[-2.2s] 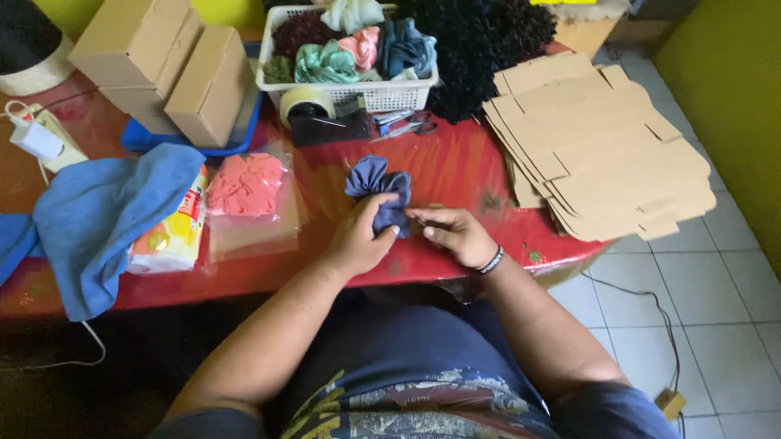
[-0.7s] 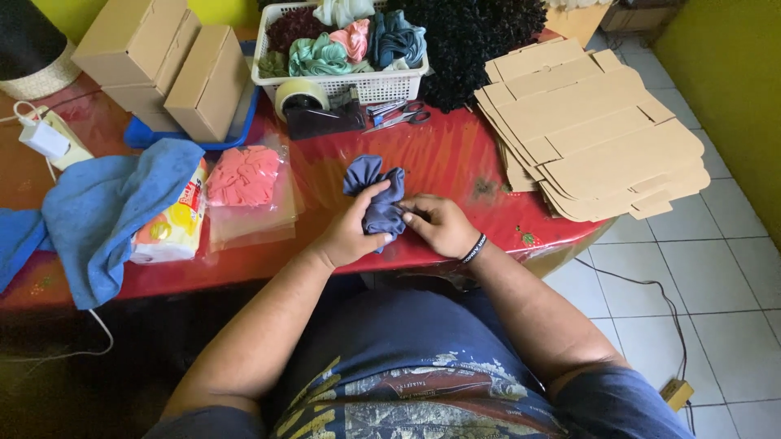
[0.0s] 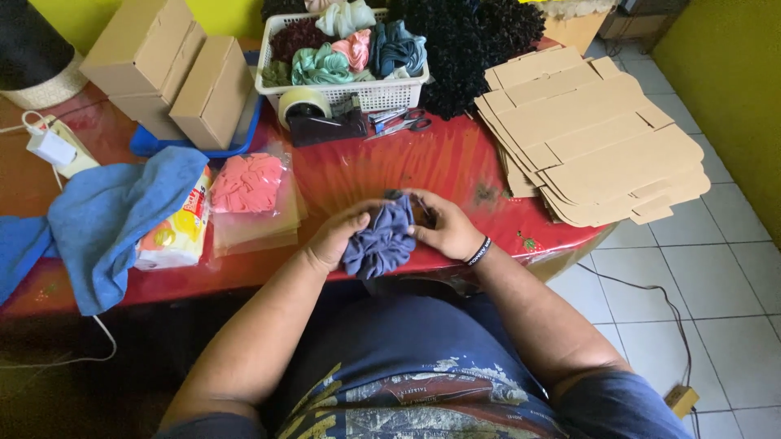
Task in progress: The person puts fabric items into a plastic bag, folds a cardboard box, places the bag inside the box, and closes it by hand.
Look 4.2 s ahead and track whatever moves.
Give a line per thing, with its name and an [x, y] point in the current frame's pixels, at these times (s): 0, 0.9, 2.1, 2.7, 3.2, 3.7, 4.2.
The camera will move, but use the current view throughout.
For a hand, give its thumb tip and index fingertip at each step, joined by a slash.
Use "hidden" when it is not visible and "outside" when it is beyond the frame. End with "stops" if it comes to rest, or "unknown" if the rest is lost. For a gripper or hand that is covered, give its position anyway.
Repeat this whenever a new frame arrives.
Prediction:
blue-gray fabric scrunchie: [381, 238] [325, 182] [305, 158] [305, 158] [305, 158] [305, 158] [296, 153]
clear plastic bag: [255, 217] [255, 217] [264, 207] [302, 230] [351, 244] [341, 246] [236, 240]
black thread snips: [423, 211] [404, 198] [407, 139] [421, 142] stops
left hand: [376, 219]/[398, 204] [335, 221]/[333, 181] [251, 209]/[251, 204] [255, 220]/[254, 203] [271, 221]/[240, 200] [335, 277]/[317, 252] [198, 263]/[198, 256]
right hand: [402, 230]/[398, 189] [387, 204]/[385, 163] [395, 147]/[396, 131] [357, 209]/[342, 193] [391, 226]/[399, 232] [326, 263]/[335, 266] [297, 189]/[312, 135]

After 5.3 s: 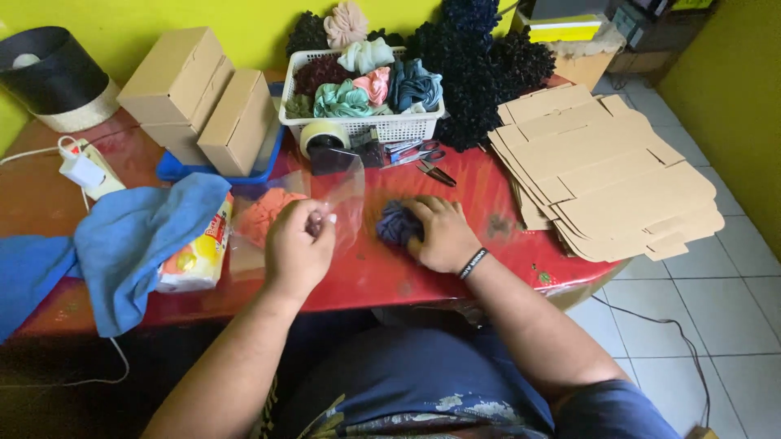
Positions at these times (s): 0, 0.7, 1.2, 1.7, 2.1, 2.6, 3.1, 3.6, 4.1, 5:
blue-gray fabric scrunchie: [398, 223] [432, 243] [426, 262] [439, 261] [441, 264] [436, 254] [439, 271] [409, 262] [423, 327] [408, 318]
clear plastic bag: [327, 201] [367, 208] [374, 212] [384, 224] [421, 229] [426, 234] [418, 252] [411, 256] [423, 317] [406, 317]
left hand: [332, 219]/[325, 212] [424, 239]/[425, 226] [409, 246]/[435, 227] [414, 254]/[444, 227] [438, 277]/[432, 234] [421, 253]/[434, 241] [459, 316]/[471, 274] [413, 284]/[400, 239] [410, 319]/[408, 277] [394, 326]/[390, 266]
right hand: [412, 243]/[402, 205] [426, 260]/[429, 234] [424, 269]/[415, 237] [451, 259]/[454, 221] [449, 247]/[453, 240] [442, 237]/[453, 240] [440, 245]/[445, 230] [452, 241]/[458, 210] [427, 321]/[433, 317] [446, 301]/[439, 284]

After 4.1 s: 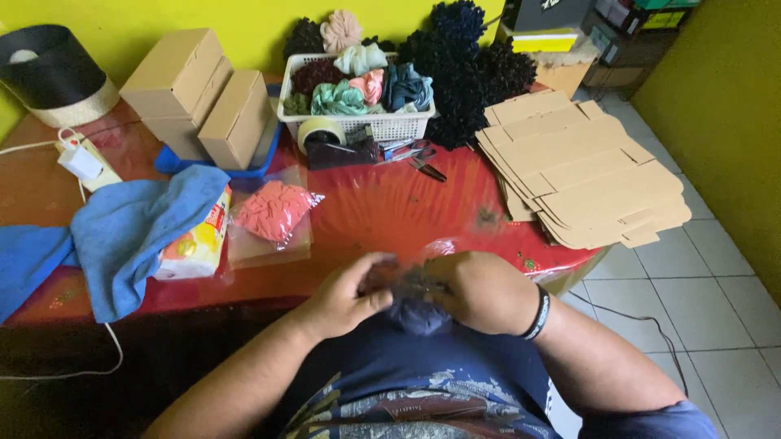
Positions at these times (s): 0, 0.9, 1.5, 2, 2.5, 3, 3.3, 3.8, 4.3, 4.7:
blue-gray fabric scrunchie: [416, 304] [402, 297] [402, 300] [399, 291] [396, 303] [396, 305] [399, 305] [407, 315] [392, 316] [392, 310]
clear plastic bag: [416, 295] [399, 297] [399, 300] [396, 291] [397, 299] [395, 302] [399, 301] [419, 314] [400, 315] [393, 303]
left hand: [404, 298]/[401, 261] [389, 305]/[384, 250] [396, 306]/[395, 257] [400, 321]/[395, 257] [409, 331]/[408, 274] [400, 312]/[403, 279] [401, 315]/[406, 281] [401, 332]/[411, 294] [377, 330]/[392, 295] [386, 317]/[389, 279]
right hand: [420, 297]/[425, 293] [437, 281]/[430, 267] [434, 301]/[434, 292] [438, 309]/[437, 285] [425, 318]/[422, 300] [429, 294]/[430, 282] [433, 303]/[428, 276] [421, 263]/[420, 271] [496, 313]/[491, 311] [428, 293]/[430, 253]

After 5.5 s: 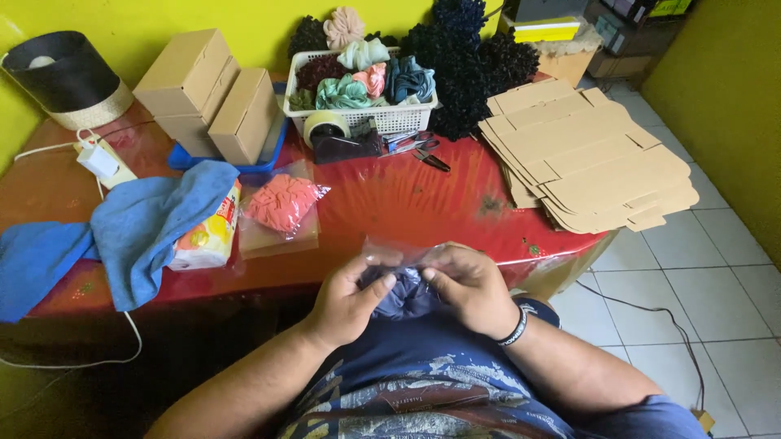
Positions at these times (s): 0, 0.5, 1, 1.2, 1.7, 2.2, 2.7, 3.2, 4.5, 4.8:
blue-gray fabric scrunchie: [404, 293] [410, 311] [409, 321] [404, 340] [390, 290] [277, 178] [274, 183] [287, 187] [297, 206] [297, 206]
clear plastic bag: [402, 280] [409, 304] [408, 313] [406, 325] [390, 286] [276, 175] [275, 179] [289, 184] [297, 204] [297, 204]
black thread snips: [432, 160] [432, 160] [432, 160] [432, 160] [432, 160] [426, 158] [432, 146] [435, 138] hidden hidden
brown cardboard box blank: [592, 152] [592, 152] [592, 152] [592, 152] [592, 152] [592, 152] [592, 152] [592, 147] [574, 118] [631, 184]
left hand: [395, 273]/[401, 258] [385, 276]/[393, 271] [388, 288]/[390, 287] [381, 318]/[386, 323] [380, 309]/[387, 273] [266, 186]/[270, 182] [244, 188]/[238, 155] [291, 222]/[287, 190] [369, 251]/[377, 219] [375, 177]/[399, 175]
right hand: [422, 275]/[422, 272] [433, 267]/[428, 270] [439, 291]/[430, 291] [434, 366]/[421, 318] [399, 290]/[395, 279] [429, 178]/[429, 162] [446, 147]/[437, 147] [532, 178]/[507, 169] [607, 91]/[602, 110] outside/[768, 60]

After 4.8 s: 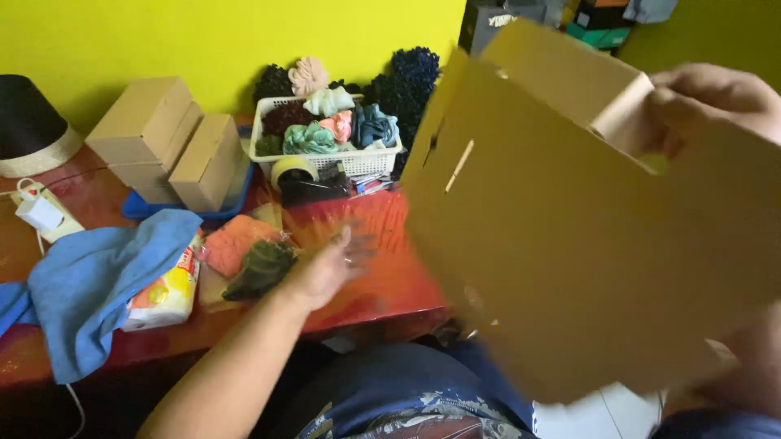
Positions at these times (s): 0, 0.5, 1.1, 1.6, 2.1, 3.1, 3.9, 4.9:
brown cardboard box blank: [580, 226] [499, 275] [566, 182] [405, 299] [406, 305] [393, 289] stops
left hand: [344, 226]/[367, 222] [378, 269]/[377, 243] [308, 192]/[302, 169] [357, 279]/[352, 242] [367, 306]/[364, 272] [364, 265]/[362, 236] [368, 255]/[357, 227] [363, 246]/[357, 226]
right hand: [690, 119]/[677, 131] [635, 269]/[586, 254] [637, 262]/[633, 278] [421, 372]/[399, 360] [443, 304]/[444, 259] [388, 245]/[391, 210] [399, 257]/[401, 220] [404, 255]/[409, 222]

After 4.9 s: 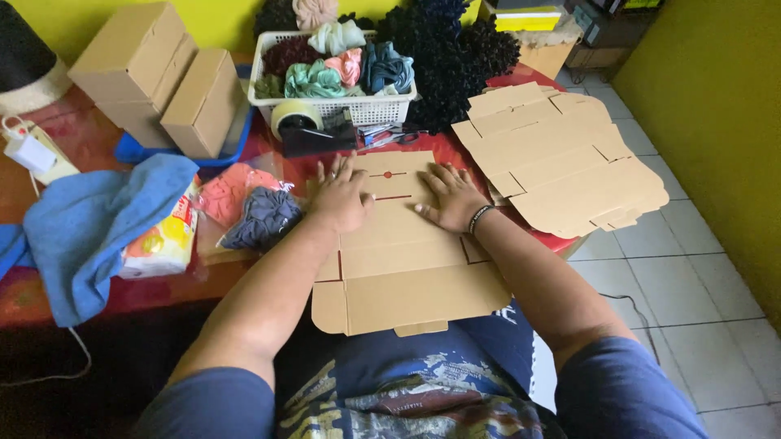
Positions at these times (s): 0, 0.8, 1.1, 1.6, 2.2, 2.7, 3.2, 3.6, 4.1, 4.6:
brown cardboard box blank: [400, 240] [397, 238] [396, 238] [397, 238] [396, 237] [391, 239] [393, 252] stops
left hand: [370, 197]/[364, 176] [357, 229]/[339, 197] [357, 229]/[336, 196] [359, 229]/[331, 194] [332, 206]/[302, 186] [329, 199]/[323, 180] [337, 194]/[338, 195] [332, 201]/[329, 201] [322, 203]/[323, 200] [330, 203]/[323, 189]
right hand: [413, 210]/[421, 174] [424, 228]/[432, 189] [425, 227]/[437, 190] [429, 224]/[447, 188] [467, 203]/[471, 190] [441, 192]/[441, 184] [440, 191]/[437, 195] [446, 197]/[442, 203] [444, 197]/[440, 199] [446, 204]/[443, 202]

